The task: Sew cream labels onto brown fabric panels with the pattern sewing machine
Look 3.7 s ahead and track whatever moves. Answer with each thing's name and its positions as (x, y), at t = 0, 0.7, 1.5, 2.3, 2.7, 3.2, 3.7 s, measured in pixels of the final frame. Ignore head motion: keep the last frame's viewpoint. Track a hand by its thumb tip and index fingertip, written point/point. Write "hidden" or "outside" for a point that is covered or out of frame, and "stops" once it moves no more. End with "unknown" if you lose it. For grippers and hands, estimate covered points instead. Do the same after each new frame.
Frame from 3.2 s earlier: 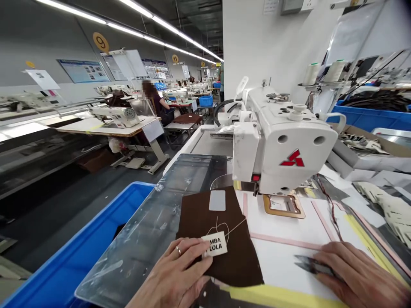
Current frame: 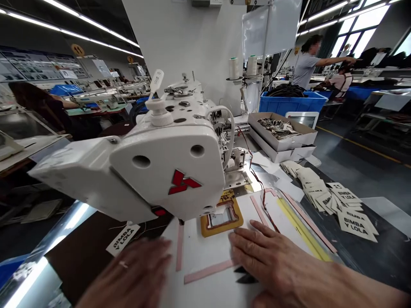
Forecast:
right hand: outside/(230, 255) (242, 305)/(224, 245) (242, 268)/(227, 239) (244, 279)/(229, 241) (245, 307)/(231, 242) outside/(228, 237) (235, 293)/(226, 229)

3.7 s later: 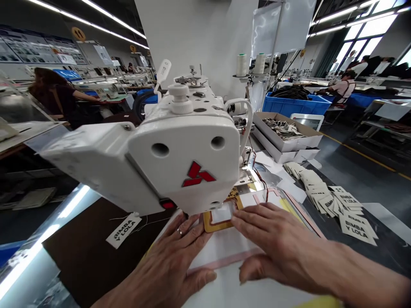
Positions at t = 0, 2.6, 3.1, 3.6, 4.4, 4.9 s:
brown fabric panel: hidden hidden outside (237, 301) (235, 265) (233, 261)

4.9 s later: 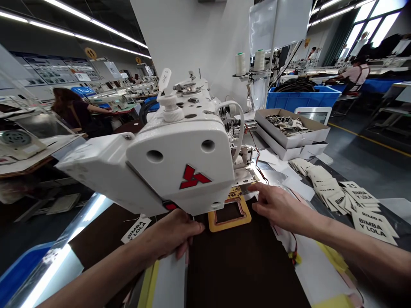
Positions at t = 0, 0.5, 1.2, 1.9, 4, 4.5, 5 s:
brown fabric panel: (239, 259) (237, 257) (230, 262) (230, 239) (230, 226) stops
left hand: (204, 229)/(187, 250) (194, 212)/(184, 220) (207, 250)/(205, 216) (207, 240)/(203, 209) outside/(203, 257) unknown
right hand: (257, 204)/(249, 193) (258, 194)/(252, 191) (258, 246)/(248, 213) (255, 213)/(245, 197) (287, 287)/(269, 244) (286, 290)/(274, 242) (287, 283)/(273, 242)

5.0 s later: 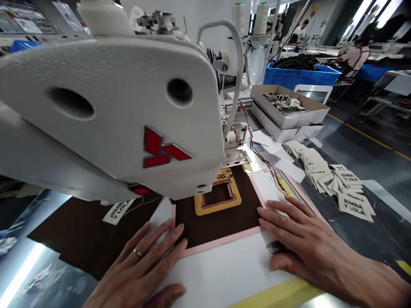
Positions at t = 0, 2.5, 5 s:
brown fabric panel: (217, 210) (217, 190) (217, 190)
right hand: (270, 263)/(259, 226) (330, 150)/(324, 156) (321, 159)/(317, 155)

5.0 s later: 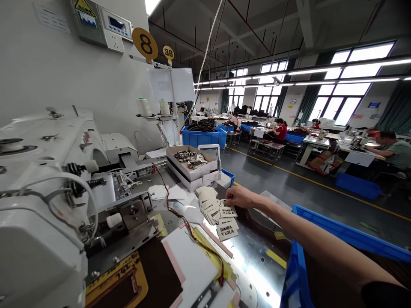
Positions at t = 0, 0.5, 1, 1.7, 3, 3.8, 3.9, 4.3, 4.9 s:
cream BIMBA Y LOLA label: (227, 208) (227, 189) outside outside outside outside stops
right hand: (225, 199)/(224, 196) (225, 183)/(225, 182) outside (114, 307)/outside outside outside outside outside outside

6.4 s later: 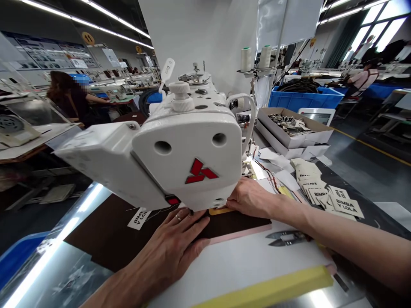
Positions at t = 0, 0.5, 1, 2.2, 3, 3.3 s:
cream BIMBA Y LOLA label: (220, 206) (219, 206) (209, 215) (214, 216) stops
left hand: (202, 240)/(210, 219) (199, 248)/(205, 225) (183, 256)/(191, 247) (206, 242)/(218, 219) (205, 242)/(217, 218) (206, 241)/(218, 221)
right hand: (222, 201)/(230, 205) (224, 201)/(230, 206) (241, 218)/(234, 215) (224, 236)/(220, 227) (223, 234)/(223, 225) (221, 237)/(219, 220)

